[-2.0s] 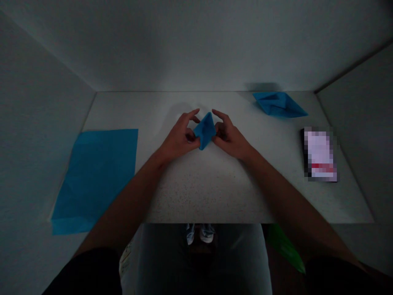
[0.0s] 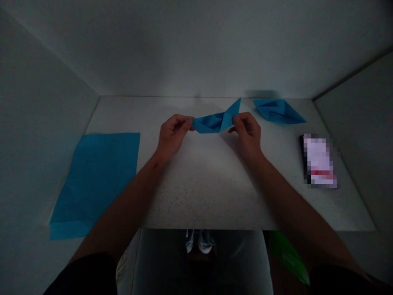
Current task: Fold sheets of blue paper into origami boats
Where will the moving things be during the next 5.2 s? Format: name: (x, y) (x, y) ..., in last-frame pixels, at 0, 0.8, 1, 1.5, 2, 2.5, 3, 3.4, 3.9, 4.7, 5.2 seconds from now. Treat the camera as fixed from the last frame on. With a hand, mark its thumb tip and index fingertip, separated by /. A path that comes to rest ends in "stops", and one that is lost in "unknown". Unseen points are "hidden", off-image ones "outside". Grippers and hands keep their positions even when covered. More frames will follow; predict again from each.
blue origami boat: (214, 122) (210, 130) (209, 127) (201, 124) (246, 112) (267, 109) (270, 119) stops
blue paper sheet: (98, 182) (98, 182) (98, 182) (98, 182) (98, 182) (98, 182) (98, 182) (134, 175) (209, 152) (209, 147) (202, 136)
left hand: (194, 119)/(191, 121) (202, 129)/(196, 138) (191, 118)/(192, 131) (172, 107)/(184, 118) (177, 111)/(182, 115) (181, 113)/(185, 121) (151, 129)/(152, 123) (150, 169)/(146, 153) (196, 129)/(187, 113) (194, 149)/(197, 133) (182, 117)/(176, 124)
right hand: (234, 118)/(231, 121) (216, 133)/(223, 136) (232, 119)/(223, 136) (217, 138)/(214, 132) (254, 122)/(253, 121) (259, 113)/(261, 114) (220, 134)/(222, 137) (220, 130)/(224, 135) (222, 128)/(223, 128) (216, 153)/(214, 134) (227, 134)/(235, 134)

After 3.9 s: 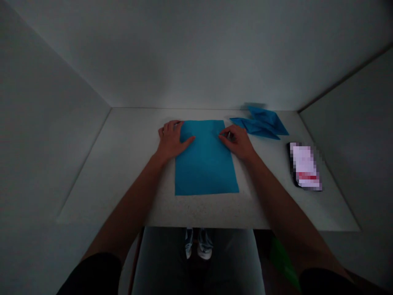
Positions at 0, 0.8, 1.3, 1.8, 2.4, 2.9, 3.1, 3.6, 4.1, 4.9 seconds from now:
blue paper sheet: (205, 156) (205, 152) (198, 141) (201, 142) (201, 144) (205, 135) (205, 129) (207, 142) (207, 143) (207, 146)
left hand: (195, 136)/(187, 122) (193, 154)/(196, 139) (183, 125)/(177, 131) (186, 138)/(179, 123) (187, 136)/(181, 137) (184, 130)/(184, 128) (182, 131)/(180, 133) (183, 146)/(185, 145) (193, 142)/(191, 133) (202, 159)/(204, 146)
right hand: (218, 135)/(219, 136) (212, 157)/(211, 141) (221, 141)/(229, 141) (219, 137)/(222, 127) (219, 139)/(220, 134) (228, 132)/(228, 129) (231, 132)/(231, 129) (220, 151)/(220, 148) (215, 149)/(214, 134) (211, 148)/(211, 139)

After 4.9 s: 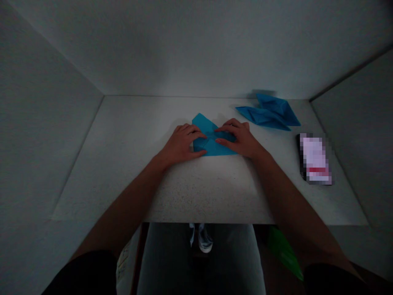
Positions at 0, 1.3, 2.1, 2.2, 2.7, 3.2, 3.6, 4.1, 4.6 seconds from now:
blue paper sheet: (211, 138) (213, 140) (209, 145) (208, 145) (211, 144) (217, 137) (219, 123) (208, 121) (211, 120)
left hand: (205, 152)/(207, 138) (209, 159)/(210, 145) (196, 147)/(199, 128) (199, 148)/(195, 126) (201, 153)/(193, 125) (203, 149)/(199, 124) (199, 133)/(193, 120) (185, 114)/(170, 114) (189, 121)/(180, 119)
right hand: (214, 141)/(214, 131) (212, 143)/(208, 134) (219, 133)/(226, 122) (219, 133)/(227, 124) (231, 120)/(230, 118) (238, 115)/(239, 112) (245, 110)/(250, 102) (231, 121)/(236, 111) (229, 123)/(233, 119)

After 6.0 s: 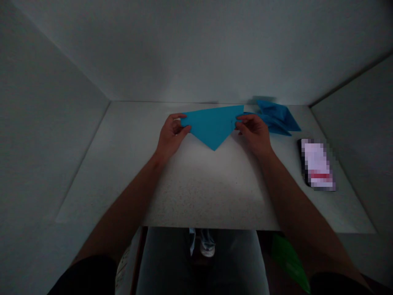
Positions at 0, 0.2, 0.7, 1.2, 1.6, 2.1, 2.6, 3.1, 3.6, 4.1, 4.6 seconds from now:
blue paper sheet: (212, 125) (212, 125) (213, 130) (214, 130) (211, 119) (209, 121) (210, 122) (211, 129) (208, 139) (209, 140) (210, 146)
left hand: (192, 127)/(185, 117) (191, 126)/(180, 113) (192, 124)/(187, 125) (190, 131)/(191, 122) (193, 125)/(185, 124) (193, 131)/(187, 126) (194, 132)/(187, 131) (193, 131)/(190, 134) (203, 145)/(188, 146) (200, 145)/(201, 142) (197, 142)/(201, 137)
right hand: (234, 124)/(237, 119) (235, 124)/(242, 112) (235, 125)/(238, 123) (234, 128)/(235, 119) (235, 125)/(238, 122) (230, 130)/(231, 121) (231, 128)/(234, 121) (232, 130)/(236, 122) (221, 142)/(218, 139) (217, 147)/(211, 142) (220, 139)/(221, 135)

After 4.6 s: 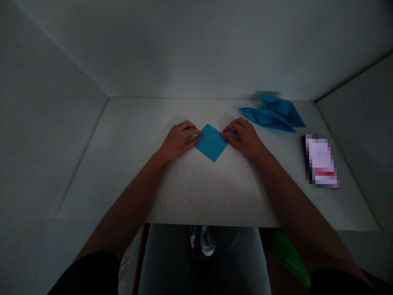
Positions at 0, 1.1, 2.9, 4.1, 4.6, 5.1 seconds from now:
blue paper sheet: (211, 143) (217, 134) (207, 138) (208, 143) (211, 137) (207, 128)
left hand: (198, 139)/(202, 134) (209, 148)/(208, 125) (200, 130)/(194, 120) (214, 148)/(215, 132) (205, 139)/(209, 122) (199, 129)/(200, 124)
right hand: (221, 136)/(223, 132) (229, 125)/(228, 122) unknown

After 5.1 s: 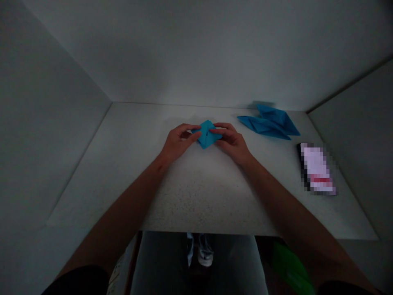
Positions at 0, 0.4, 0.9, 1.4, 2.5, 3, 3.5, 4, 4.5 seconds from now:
blue paper sheet: (206, 134) (207, 136) (208, 122) (203, 130) (196, 123) (211, 126) (263, 139) (262, 139) (236, 118)
left hand: (199, 134)/(200, 130) (202, 134)/(198, 136) (190, 122)/(185, 127) (203, 135)/(199, 132) (167, 108)/(175, 119) (170, 113)/(182, 117) (169, 112)/(183, 118) (173, 113)/(185, 122) (182, 119)/(187, 122)
right hand: (213, 141)/(210, 132) (212, 136)/(216, 138) (227, 125)/(229, 130) (213, 138)/(222, 134) (213, 139)/(217, 121) (231, 137)/(226, 134) (282, 144)/(281, 140) (276, 149)/(274, 144) (238, 119)/(243, 127)

